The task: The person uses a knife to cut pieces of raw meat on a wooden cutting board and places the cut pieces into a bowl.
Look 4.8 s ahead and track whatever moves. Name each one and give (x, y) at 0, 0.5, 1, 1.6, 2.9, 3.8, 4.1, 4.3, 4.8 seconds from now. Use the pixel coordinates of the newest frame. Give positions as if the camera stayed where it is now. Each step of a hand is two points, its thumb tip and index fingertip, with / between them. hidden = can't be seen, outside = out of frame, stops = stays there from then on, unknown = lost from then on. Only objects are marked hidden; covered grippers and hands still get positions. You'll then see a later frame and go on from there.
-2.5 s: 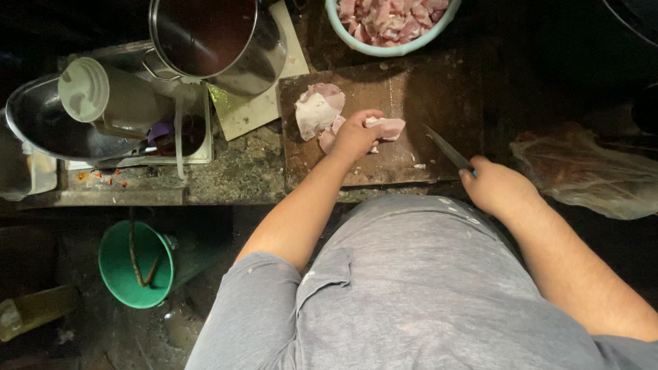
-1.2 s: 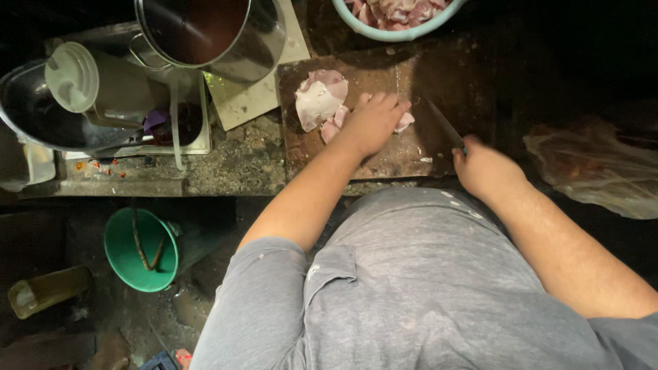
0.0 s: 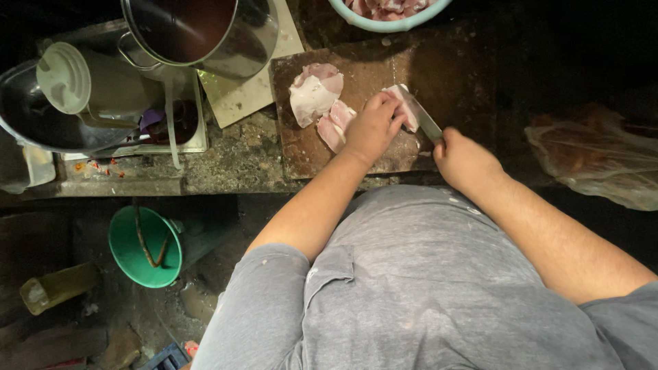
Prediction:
kitchen knife with blue handle: (426, 121) (421, 119) (426, 125) (425, 130) (426, 130) (445, 153) (445, 159) (440, 153) (425, 147)
thick piece of raw pork: (402, 108) (399, 107) (400, 110) (400, 113) (403, 132) (390, 133) (391, 141) (401, 142) (398, 144)
left hand: (404, 118)/(399, 107) (403, 118)/(399, 106) (403, 119)/(400, 106) (401, 119)/(399, 107) (395, 137)/(404, 128) (378, 132)/(384, 128) (384, 146)/(389, 134) (392, 146)/(404, 134) (390, 147)/(400, 139)
right hand: (437, 144)/(446, 149) (433, 139)/(442, 144) (439, 144)/(447, 148) (438, 148)/(445, 151) (441, 151)/(448, 156) (462, 174)/(474, 178) (464, 180)/(475, 182) (462, 176)/(474, 179) (444, 167)/(453, 171)

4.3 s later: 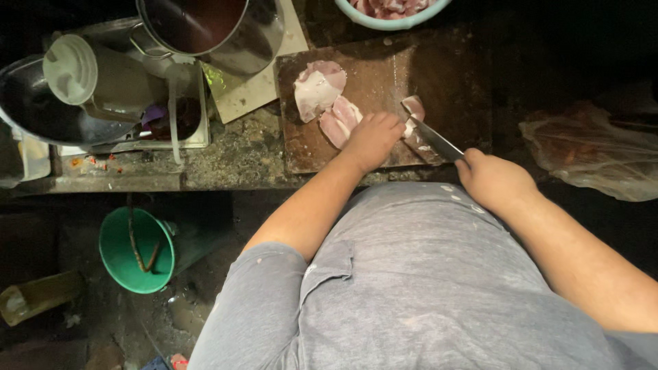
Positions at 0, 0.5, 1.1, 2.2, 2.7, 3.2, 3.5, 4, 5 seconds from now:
kitchen knife with blue handle: (440, 144) (425, 139) (440, 153) (428, 145) (455, 156) (469, 149) (471, 144) (450, 133) (429, 135)
thick piece of raw pork: (404, 128) (400, 131) (393, 134) (391, 139) (365, 104) (349, 95) stops
thin fatty strip of raw pork: (413, 109) (413, 109) (413, 109) (413, 109) (413, 109) (418, 104) (400, 85) (406, 114) (409, 110)
left hand: (393, 138)/(405, 127) (391, 139)/(400, 132) (380, 141)/(389, 135) (380, 141)/(384, 141) (362, 112)/(364, 109) (407, 112)/(406, 105) (395, 94)/(400, 80) (389, 115)/(387, 108) (398, 120)/(393, 118)
right hand: (462, 165)/(473, 169) (443, 158)/(452, 162) (460, 176)/(472, 177) (450, 163)/(459, 165) (472, 172)/(481, 172) (480, 172)/(491, 168) (478, 169)/(491, 157) (462, 165)/(463, 134) (447, 164)/(439, 132)

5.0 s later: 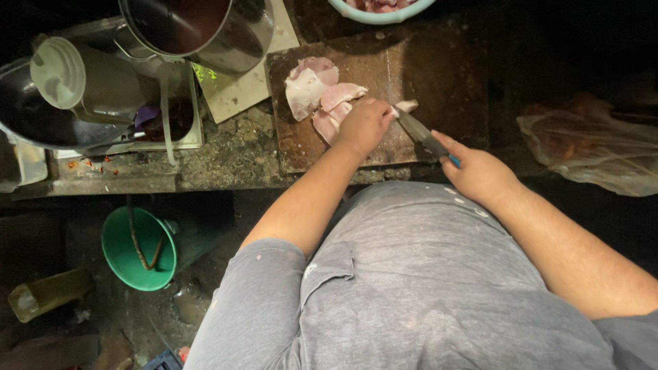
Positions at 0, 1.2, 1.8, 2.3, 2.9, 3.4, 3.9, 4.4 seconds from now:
kitchen knife with blue handle: (423, 134) (433, 131) (412, 120) (435, 142) (455, 154) (448, 141) (434, 136) (451, 136)
thick piece of raw pork: (341, 95) (341, 95) (341, 95) (341, 95) (341, 95) (341, 95) (354, 92) (356, 90)
thin fatty strip of raw pork: (403, 107) (398, 107) (396, 106) (398, 103) (390, 78) outside hidden hidden
left hand: (392, 117)/(387, 115) (396, 115)/(394, 107) (393, 114)/(388, 112) (375, 100)/(374, 92) (390, 82)/(393, 67) (339, 10)/outside (361, 107)/(355, 89) (363, 92)/(358, 91)
right hand: (442, 163)/(433, 130) (455, 163)/(446, 129) (429, 144)/(419, 111) (464, 172)/(445, 139) (477, 179)/(465, 148) (465, 169)/(466, 135) (453, 161)/(455, 133) (466, 162)/(470, 138)

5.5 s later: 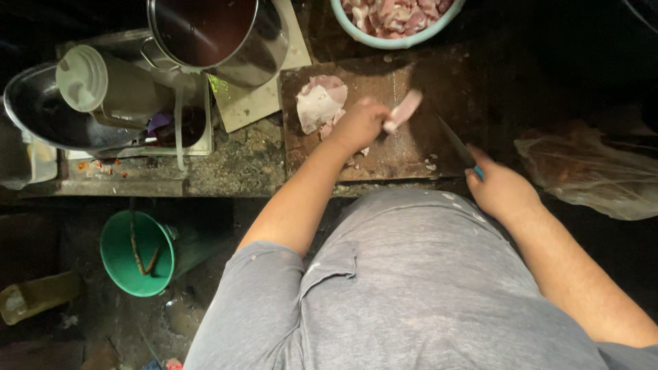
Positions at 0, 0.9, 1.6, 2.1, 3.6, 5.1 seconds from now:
kitchen knife with blue handle: (460, 147) (414, 148) (416, 149) (424, 145) (449, 142) (440, 166)
thick piece of raw pork: (403, 110) (402, 116) (405, 116) (405, 114) (411, 120) (407, 130)
left hand: (382, 121)/(391, 118) (382, 133)/(382, 130) (373, 123)/(374, 120) (393, 128)/(390, 127) (399, 132)/(408, 116) (399, 131)/(405, 124)
right hand: (469, 174)/(470, 146) (438, 175)/(424, 142) (448, 185)/(430, 152) (444, 174)/(434, 139) (464, 176)/(461, 137) (460, 191)/(446, 158)

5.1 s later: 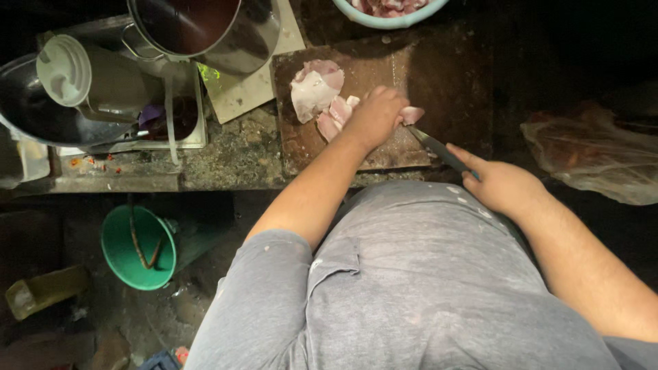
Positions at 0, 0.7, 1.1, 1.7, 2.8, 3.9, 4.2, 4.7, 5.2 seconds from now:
kitchen knife with blue handle: (443, 153) (428, 132) (426, 133) (410, 122) (437, 127) (444, 149) (449, 147) (429, 134) (425, 138)
thick piece of raw pork: (408, 115) (400, 112) (397, 103) (398, 100) (407, 106) (413, 105) (404, 109) (398, 110) (399, 111)
left hand: (400, 117)/(406, 109) (397, 117)/(392, 112) (382, 97)/(382, 93) (391, 114)/(386, 111) (405, 112)/(398, 109) (404, 112)/(415, 92) (409, 110)/(404, 110) (400, 115)/(394, 114) (393, 112)/(389, 110)
right hand: (464, 178)/(449, 144) (449, 164)/(440, 126) (446, 164)/(437, 126) (428, 146)/(416, 110) (460, 163)/(451, 125) (469, 177)/(455, 145) (471, 177)/(460, 141) (449, 162)/(438, 125) (449, 170)/(435, 134)

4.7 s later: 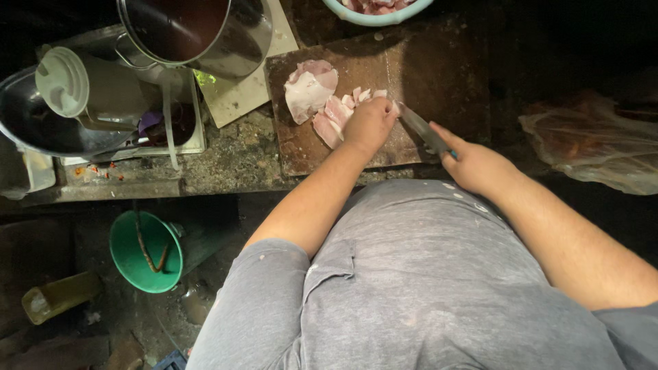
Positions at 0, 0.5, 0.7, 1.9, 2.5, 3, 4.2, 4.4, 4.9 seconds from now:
kitchen knife with blue handle: (425, 131) (421, 135) (436, 151) (438, 153) (439, 151) (440, 150) (440, 142) (389, 185) hidden
pink slice of raw pork: (338, 111) (338, 111) (338, 111) (338, 111) (338, 111) (338, 111) (378, 116) (379, 119) (379, 113)
left hand: (395, 113)/(390, 112) (389, 110)/(384, 108) (381, 106)/(381, 99) (381, 100)/(374, 77) (390, 103)/(395, 94) unknown
right hand: (446, 159)/(433, 122) (446, 167)/(431, 130) (460, 180)/(444, 146) (461, 176)/(444, 142) (460, 176)/(444, 143) (464, 174)/(446, 140) (454, 168)/(453, 146) (426, 203)/(405, 181) outside

